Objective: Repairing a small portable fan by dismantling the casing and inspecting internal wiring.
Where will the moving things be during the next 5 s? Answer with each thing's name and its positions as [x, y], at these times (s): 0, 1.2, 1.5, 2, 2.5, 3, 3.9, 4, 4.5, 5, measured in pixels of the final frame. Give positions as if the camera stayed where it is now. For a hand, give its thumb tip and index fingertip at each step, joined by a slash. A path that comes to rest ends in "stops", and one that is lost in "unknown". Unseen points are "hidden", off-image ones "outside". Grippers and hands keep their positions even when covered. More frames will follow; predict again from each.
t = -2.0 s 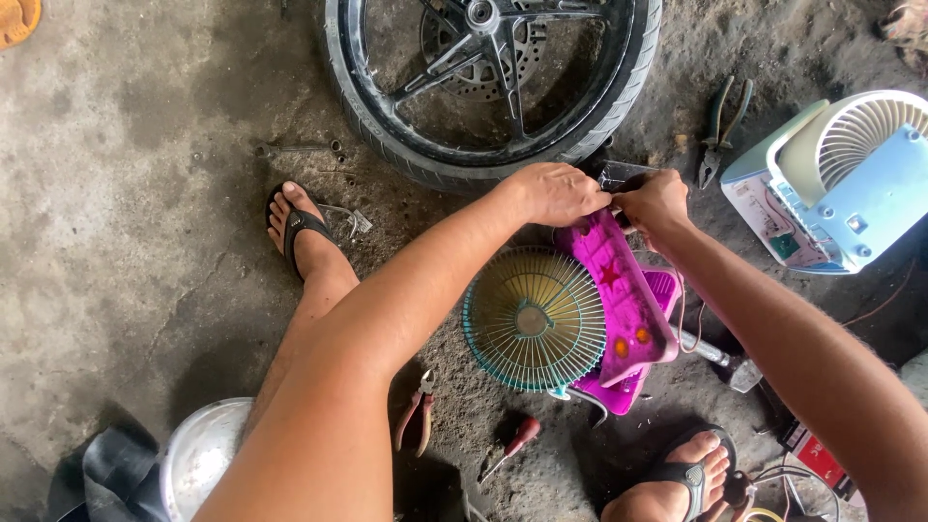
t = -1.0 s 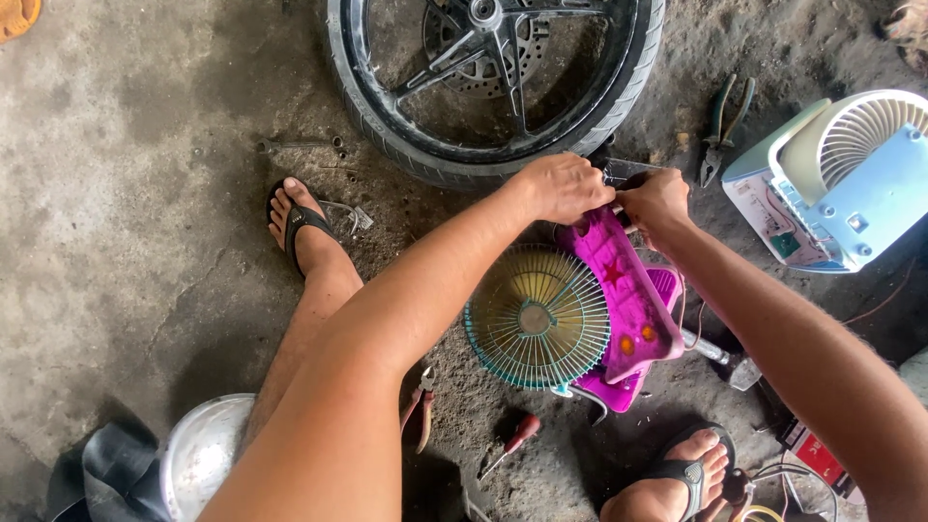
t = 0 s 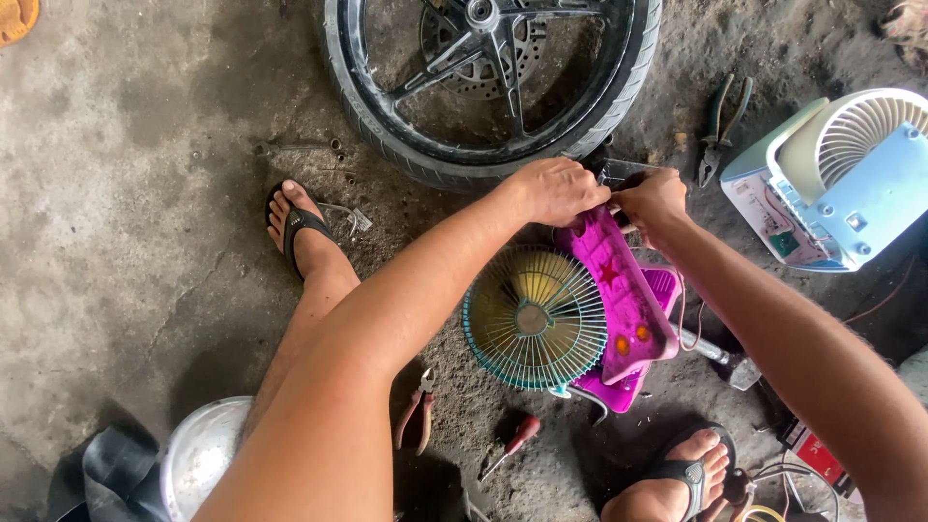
left hand: [571, 200]/[592, 199] [576, 214]/[591, 203] [575, 200]/[591, 201] [574, 201]/[595, 196] [578, 205]/[595, 198] [572, 201]/[596, 195] [567, 209]/[599, 201] [566, 215]/[602, 201] [568, 222]/[597, 198] [584, 205]/[599, 209]

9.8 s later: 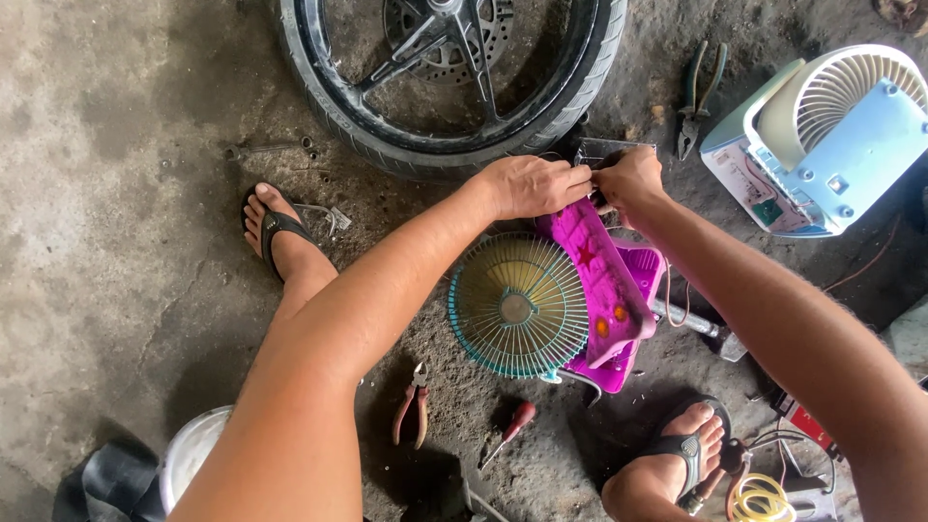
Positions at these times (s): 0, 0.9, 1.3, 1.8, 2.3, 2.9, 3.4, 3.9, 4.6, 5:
small pink fan with teal grille: [584, 277] [584, 278] [584, 277] [584, 279] [584, 279] [584, 279] [584, 280] [583, 284] [583, 309] [589, 311]
thin copper-colored wire: [670, 283] [669, 283] [669, 283] [669, 285] [667, 285] [669, 286] [669, 287] [666, 290] [667, 238] [669, 236]
right hand: [590, 180]/[598, 180] [592, 184]/[600, 186] [592, 179]/[599, 182] [590, 186]/[600, 187] [591, 182]/[602, 184] [593, 181]/[602, 182] [582, 185]/[602, 186] [589, 184]/[601, 185] [564, 192]/[584, 186] [562, 185]/[583, 182]

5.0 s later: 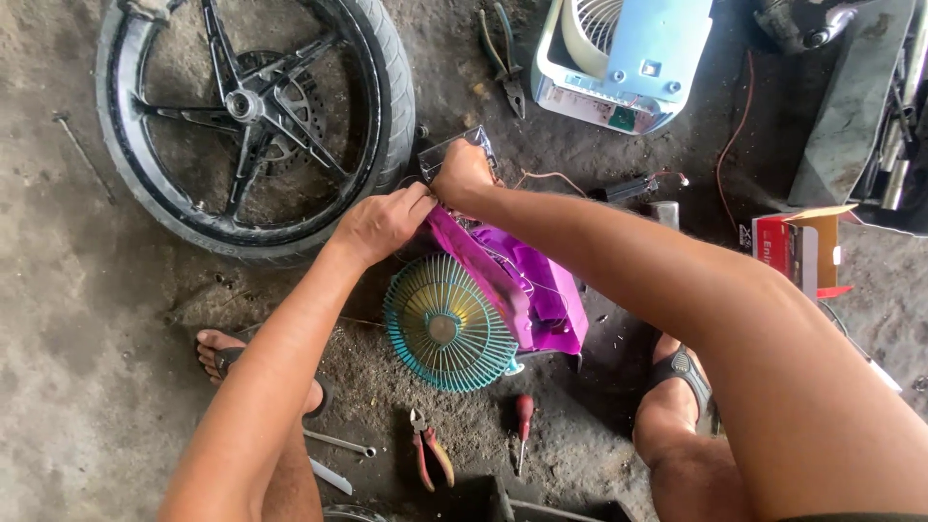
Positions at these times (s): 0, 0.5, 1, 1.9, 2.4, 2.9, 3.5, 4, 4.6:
right hand: [436, 193]/[454, 179] [439, 192]/[450, 186] [453, 189]/[454, 196] [438, 206]/[447, 199] [445, 199]/[444, 199] [439, 201]/[446, 192] [443, 200]/[449, 190] [441, 195]/[445, 188] [442, 195]/[441, 187]

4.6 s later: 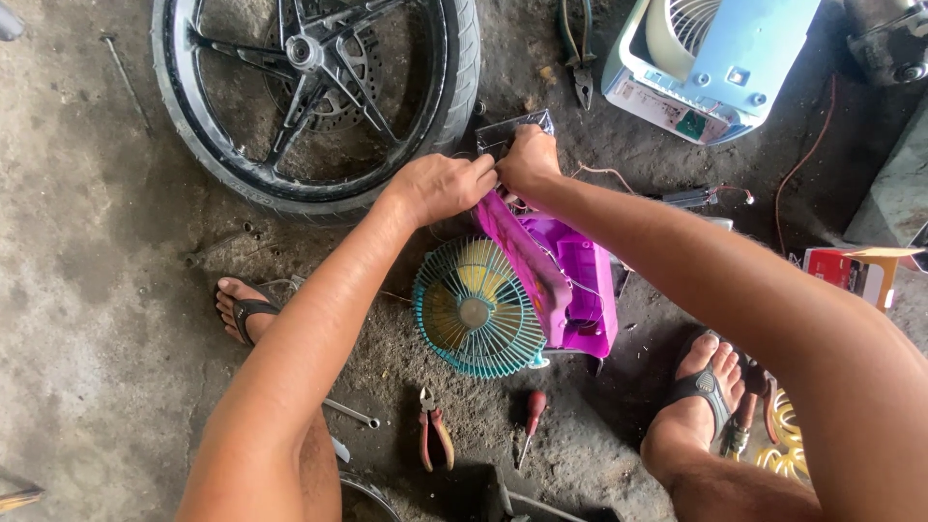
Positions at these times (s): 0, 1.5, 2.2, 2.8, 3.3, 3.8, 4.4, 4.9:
thin copper-colored wire: [606, 171] [602, 171] [606, 169] [607, 177] [603, 231] [606, 231] [609, 171] [608, 170]
left hand: [475, 171]/[482, 178] [470, 181]/[484, 184] [478, 178]/[486, 183] [468, 188]/[472, 191] [466, 185]/[470, 188] [465, 182]/[468, 187] [462, 185]/[467, 187] [462, 190]/[468, 187]

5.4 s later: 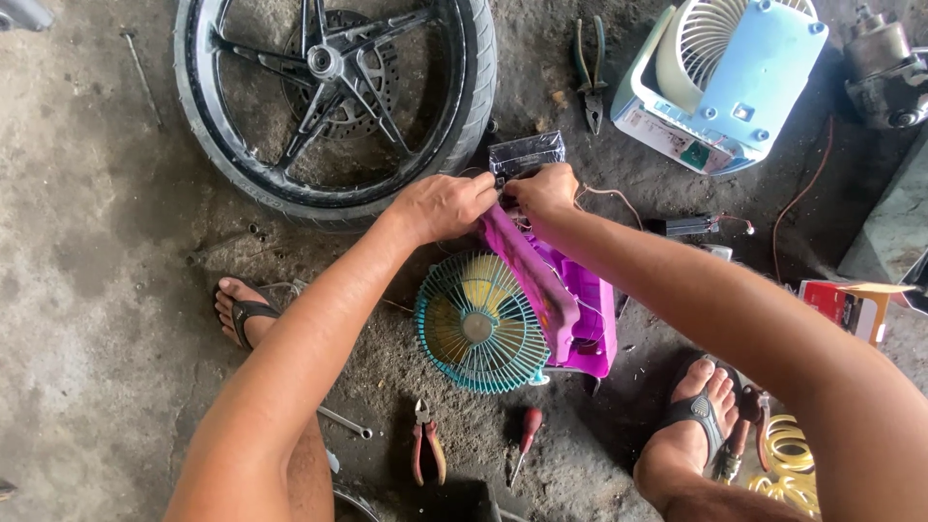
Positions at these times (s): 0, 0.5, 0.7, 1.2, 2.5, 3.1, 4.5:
left hand: [474, 203]/[483, 197] [477, 201]/[483, 196] [478, 200]/[485, 195] [480, 193]/[489, 194] [484, 189]/[494, 194] [486, 186]/[495, 190] [492, 187]/[500, 192]

